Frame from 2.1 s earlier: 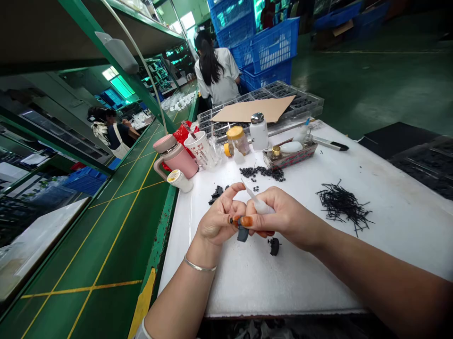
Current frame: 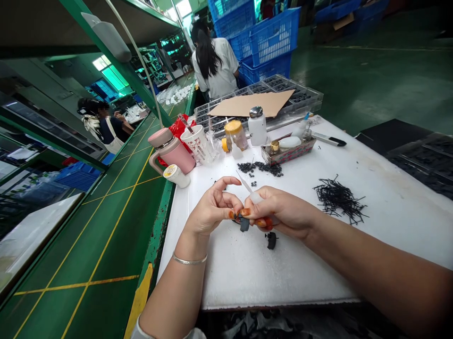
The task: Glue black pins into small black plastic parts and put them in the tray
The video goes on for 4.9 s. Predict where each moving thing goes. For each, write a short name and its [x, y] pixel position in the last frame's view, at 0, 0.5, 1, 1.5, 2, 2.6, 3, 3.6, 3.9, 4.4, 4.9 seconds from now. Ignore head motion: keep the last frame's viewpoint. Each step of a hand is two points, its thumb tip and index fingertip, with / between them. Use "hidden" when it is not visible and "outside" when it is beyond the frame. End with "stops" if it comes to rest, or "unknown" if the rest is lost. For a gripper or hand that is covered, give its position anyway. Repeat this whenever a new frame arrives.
white glue bottle: [256, 198] [265, 202] [273, 185] [270, 184] [270, 183] [294, 154] [378, 136] [334, 198] [332, 193] [348, 181] [250, 178]
small black plastic part: [243, 223] [257, 218] [253, 212] stops
small black plastic part: hidden hidden hidden hidden hidden hidden [209, 195] [215, 187] [206, 178] [201, 177] [212, 182]
left hand: [238, 214]/[237, 185] [219, 186]/[216, 176] [219, 192]/[220, 190] [237, 222]/[248, 215] [236, 222]/[242, 220] [217, 190]/[215, 188] [215, 198]/[214, 195] [214, 184]/[211, 182] [208, 180]/[208, 174] [204, 183]/[203, 175] [214, 187]/[215, 179]
right hand: [246, 216]/[254, 219] [255, 218]/[267, 218] [263, 196]/[276, 197] [260, 194]/[266, 194] [260, 193]/[266, 193] [280, 158]/[281, 162] [339, 141]/[339, 148] [326, 203]/[319, 199] [329, 195]/[321, 195] [320, 184]/[320, 182] [230, 182]/[229, 183]

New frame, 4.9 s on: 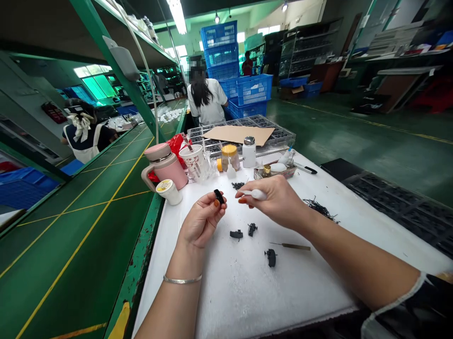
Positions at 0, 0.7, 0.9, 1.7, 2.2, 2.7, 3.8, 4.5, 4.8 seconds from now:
white glue bottle: [258, 194] [265, 203] [261, 207] [259, 205] [276, 174] [283, 175] [274, 181] stops
small black plastic part: [219, 197] [233, 201] [235, 202] [240, 202] [238, 203] [244, 205] stops
left hand: [222, 201]/[220, 195] [238, 206]/[233, 202] [240, 207]/[234, 203] [244, 208]/[236, 191] [243, 209]/[238, 203] [247, 209]/[236, 193] stops
right hand: [240, 197]/[237, 198] [247, 205]/[246, 203] [249, 209]/[247, 205] [247, 208]/[249, 204] [264, 175]/[260, 168] [269, 181]/[278, 177] [263, 182]/[269, 188] stops

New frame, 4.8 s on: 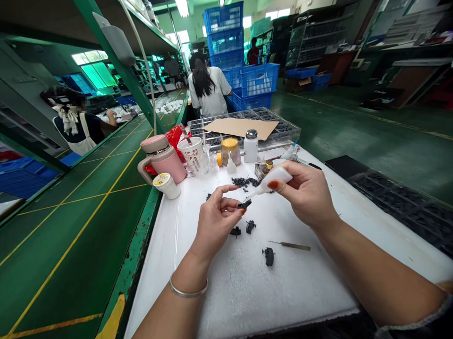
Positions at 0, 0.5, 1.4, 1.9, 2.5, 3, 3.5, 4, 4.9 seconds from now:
white glue bottle: [276, 178] [278, 176] [257, 195] [258, 195] [254, 202] [264, 193] [262, 196] [287, 176] [291, 175]
small black plastic part: [244, 204] [244, 204] [242, 199] [241, 200] [243, 197] [239, 194] [245, 198] [267, 182] [269, 182]
left hand: [247, 208]/[237, 189] [246, 209]/[237, 190] [244, 206]/[226, 180] [246, 206]/[226, 180] [246, 201]/[236, 189] [241, 200]/[226, 187] [247, 204]/[232, 188] [234, 197]/[220, 181] [246, 199]/[251, 200]
right hand: [265, 179]/[271, 185] [266, 179]/[271, 183] [240, 204]/[248, 205] [241, 203]/[246, 206] [251, 200]/[241, 198] [247, 194]/[244, 190] [244, 197]/[254, 206] [265, 180]/[272, 190] [270, 175]/[276, 189]

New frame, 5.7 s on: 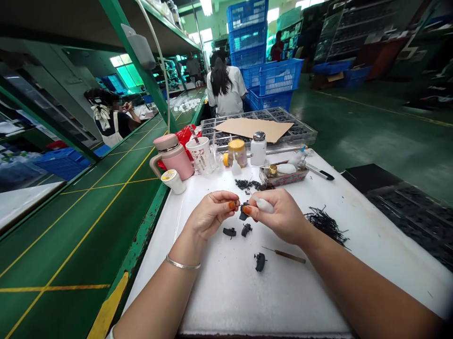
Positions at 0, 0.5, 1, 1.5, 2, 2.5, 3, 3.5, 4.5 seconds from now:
white glue bottle: [264, 204] [262, 208] [261, 208] [258, 201] [259, 202] [258, 204] [251, 210] [256, 203] [327, 189]
small black plastic part: [244, 213] [241, 216] [241, 217] [241, 216] [241, 217] [246, 208] [250, 219] stops
left hand: [237, 204]/[235, 199] [237, 207]/[235, 205] [239, 209]/[235, 205] [239, 213]/[235, 209] [238, 207]/[237, 203] [235, 202]/[234, 195] [199, 187]/[196, 181] [197, 182]/[196, 181] [214, 197]/[211, 191]
right hand: [244, 209]/[255, 220] [240, 214]/[259, 222] [239, 215]/[258, 224] [239, 212]/[254, 221] [240, 212]/[254, 221] [244, 206]/[253, 213] [249, 216]/[254, 214] [253, 205]/[254, 208] [325, 197]/[317, 198]

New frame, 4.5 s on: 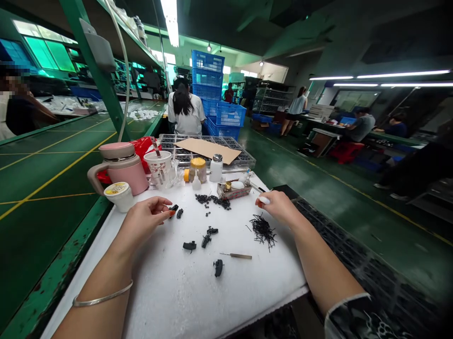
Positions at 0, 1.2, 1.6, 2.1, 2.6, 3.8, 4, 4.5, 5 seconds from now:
white glue bottle: [263, 200] [228, 196] [221, 211] [213, 219] [217, 216] [218, 209] stops
small black plastic part: [173, 209] [188, 205] [193, 208] [198, 209] stops
thin black pin: hidden [206, 202] [199, 211] [201, 215] hidden hidden hidden hidden hidden
left hand: [176, 209]/[172, 205] [191, 207]/[187, 204] [196, 211]/[192, 208] [200, 213]/[196, 209] [200, 215]/[196, 210] [201, 211]/[200, 208] [201, 213]/[198, 200] [201, 213]/[197, 194] [199, 213]/[198, 200]
right hand: [262, 206]/[258, 206] [210, 196]/[213, 203] [205, 211]/[206, 213] [210, 214]/[207, 217] [206, 214]/[205, 217] [201, 210]/[205, 220] [200, 211]/[206, 220] [202, 210]/[208, 216] [198, 213]/[206, 220]

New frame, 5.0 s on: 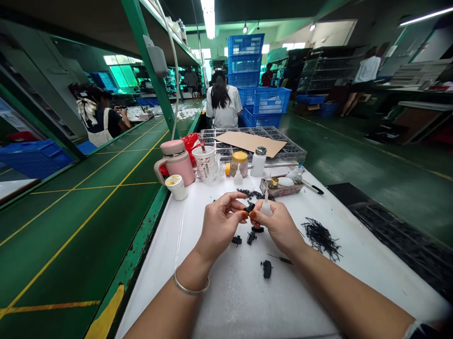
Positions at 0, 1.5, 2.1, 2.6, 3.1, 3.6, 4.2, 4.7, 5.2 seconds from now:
white glue bottle: [266, 208] [287, 193] [292, 193] [270, 209] [283, 201] [298, 229] [325, 241] [304, 237] [309, 239]
small black plastic part: [249, 208] [244, 202] [243, 203] [250, 204] [217, 188] [229, 194] [236, 205] [244, 210] [244, 209]
needle tool with flat handle: [285, 260] [285, 260] [285, 260] [285, 260] [285, 260] [285, 260] [283, 226] [272, 226] [275, 226]
thin black pin: hidden hidden hidden hidden [262, 207] [276, 229] hidden hidden hidden
left hand: [248, 211]/[246, 197] [246, 206]/[244, 204] [246, 206]/[244, 204] [252, 210]/[249, 208] [218, 196]/[216, 194] [234, 203]/[230, 197] [243, 212]/[238, 207] [251, 216]/[245, 213] [250, 214]/[246, 212]
right hand: [248, 211]/[255, 218] [274, 193]/[282, 189] [284, 192]/[284, 190] [251, 209]/[256, 217] [265, 208]/[273, 216] [288, 241]/[295, 240] [295, 235]/[292, 234] [287, 231]/[281, 234] [292, 231]/[285, 234]

